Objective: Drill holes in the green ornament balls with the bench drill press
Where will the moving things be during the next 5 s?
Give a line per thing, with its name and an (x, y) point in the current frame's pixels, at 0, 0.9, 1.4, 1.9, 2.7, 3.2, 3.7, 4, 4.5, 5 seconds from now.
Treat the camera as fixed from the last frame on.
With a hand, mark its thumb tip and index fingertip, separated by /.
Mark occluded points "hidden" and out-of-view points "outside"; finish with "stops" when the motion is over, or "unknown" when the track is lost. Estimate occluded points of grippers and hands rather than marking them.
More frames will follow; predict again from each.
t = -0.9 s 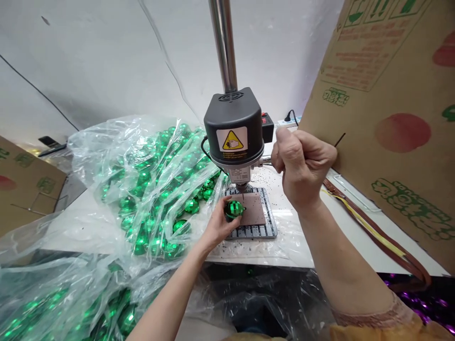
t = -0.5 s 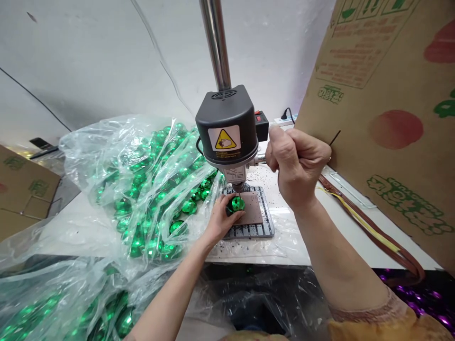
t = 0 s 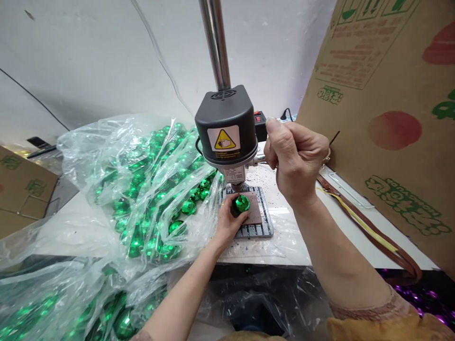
green ornament ball: (204, 194) (204, 194) (204, 194) (204, 194) (198, 198) (199, 194) (229, 204) (235, 201) (240, 204) (240, 205)
left hand: (248, 211)/(240, 195) (248, 210)/(240, 196) (248, 211)/(239, 195) (247, 212)/(237, 198) (201, 204)/(209, 192) (202, 193)/(201, 182) (234, 203)/(224, 196) (240, 204)/(231, 193) (247, 211)/(238, 196) (247, 212)/(238, 197)
right hand: (268, 120)/(274, 162) (271, 170)/(286, 195) (266, 181)/(288, 202) (267, 127)/(275, 166) (268, 123)/(275, 163) (269, 124)/(275, 164) (269, 128)/(274, 167) (270, 128)/(272, 165) (261, 111)/(272, 152) (273, 157)/(281, 190)

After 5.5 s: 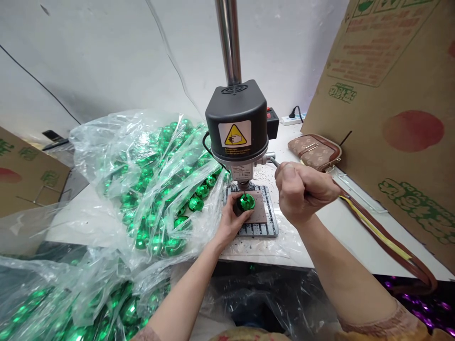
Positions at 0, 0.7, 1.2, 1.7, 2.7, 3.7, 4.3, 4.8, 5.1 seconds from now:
green ornament ball: (246, 203) (245, 203) (257, 261) hidden hidden hidden hidden hidden hidden
green ornament ball: (196, 204) (196, 204) (196, 204) (196, 204) (232, 205) (247, 202) stops
left hand: (252, 210)/(244, 195) (253, 209)/(244, 195) (262, 268)/(256, 251) (213, 228)/(216, 219) (236, 203)/(231, 197) (252, 208)/(244, 192) stops
right hand: (281, 170)/(295, 196) (276, 182)/(296, 205) (283, 120)/(294, 164) (286, 124)/(292, 165) (284, 127)/(288, 168) (283, 114)/(291, 158) (286, 158)/(294, 189) (283, 171)/(300, 198) (281, 177)/(299, 201)

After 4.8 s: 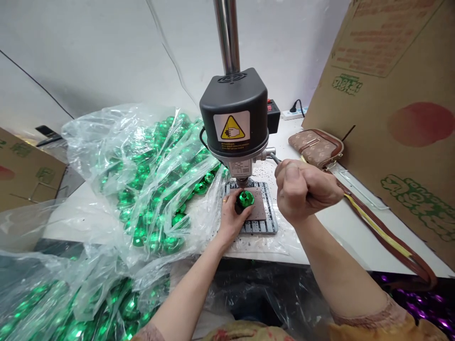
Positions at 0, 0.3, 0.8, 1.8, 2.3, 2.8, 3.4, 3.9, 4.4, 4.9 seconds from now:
green ornament ball: (200, 188) (200, 188) (200, 188) (202, 184) (203, 183) (235, 202) (240, 198) (246, 199) stops
left hand: (251, 205)/(244, 189) (251, 205)/(244, 189) (251, 204)/(243, 189) (208, 202)/(215, 194) (211, 187)/(205, 176) (238, 210)/(234, 193) (247, 204)/(242, 189) (253, 204)/(245, 190) stops
right hand: (285, 167)/(302, 196) (283, 173)/(301, 199) (282, 173)/(297, 201) (290, 121)/(290, 165) (291, 124)/(290, 168) (293, 125)/(292, 170) (291, 126)/(290, 169) (285, 92)/(291, 144) (288, 127)/(289, 172) (289, 154)/(297, 188)

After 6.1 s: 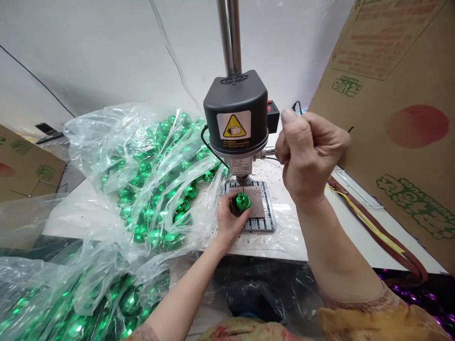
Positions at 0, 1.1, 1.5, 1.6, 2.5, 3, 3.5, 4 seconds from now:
green ornament ball: hidden (185, 187) (220, 196) (227, 199) (240, 196) (242, 197) stops
left hand: (250, 209)/(239, 196) (196, 191)/(199, 187) (223, 202)/(218, 185) (231, 204)/(225, 188) (245, 202)/(239, 186) (247, 205)/(239, 187) (249, 204)/(243, 188) (250, 203)/(243, 189)
right hand: (285, 116)/(288, 158) (287, 119)/(289, 162) (288, 121)/(289, 163) (287, 121)/(289, 163) (287, 122)/(289, 164) (281, 70)/(287, 124) (283, 100)/(285, 146) (287, 145)/(288, 182)

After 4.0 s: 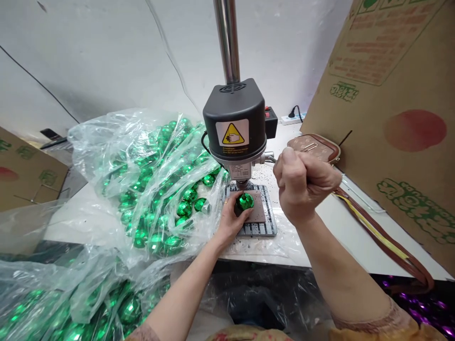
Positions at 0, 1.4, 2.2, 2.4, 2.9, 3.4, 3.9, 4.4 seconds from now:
green ornament ball: (201, 206) (201, 206) (201, 206) (201, 206) (203, 198) (230, 200) (238, 198) (245, 202)
left hand: (250, 207)/(244, 192) (250, 207)/(242, 192) (242, 286)/(253, 275) (234, 270)/(243, 268) (209, 201)/(209, 192) (234, 201)/(228, 188) (242, 203)/(235, 189) (249, 209)/(243, 194)
right hand: (285, 152)/(287, 187) (281, 172)/(291, 200) (284, 123)/(287, 165) (285, 127)/(289, 167) (286, 130)/(286, 171) (285, 131)/(286, 172) (287, 127)/(284, 170) (279, 97)/(287, 144)

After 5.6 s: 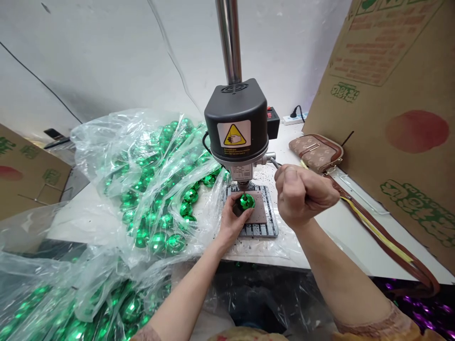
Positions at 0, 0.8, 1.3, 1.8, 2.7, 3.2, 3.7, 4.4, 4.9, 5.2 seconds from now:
green ornament ball: (245, 203) (245, 202) (235, 210) (235, 232) (269, 295) (243, 277) (240, 317) outside (233, 212) (239, 206)
left hand: (253, 207)/(243, 195) (253, 207)/(243, 195) (247, 212)/(233, 201) (248, 227)/(236, 220) (277, 305)/(276, 288) (233, 240)/(246, 245) (230, 242)/(249, 250) (224, 245)/(234, 239) (238, 208)/(230, 195) (243, 203)/(235, 191)
right hand: (284, 172)/(295, 199) (283, 161)/(289, 193) (289, 102)/(285, 145) (288, 98)/(286, 148) (296, 98)/(289, 149) (291, 101)/(289, 151) (294, 105)/(289, 152) (289, 109)/(287, 152) (287, 92)/(285, 141) (286, 77)/(284, 129)

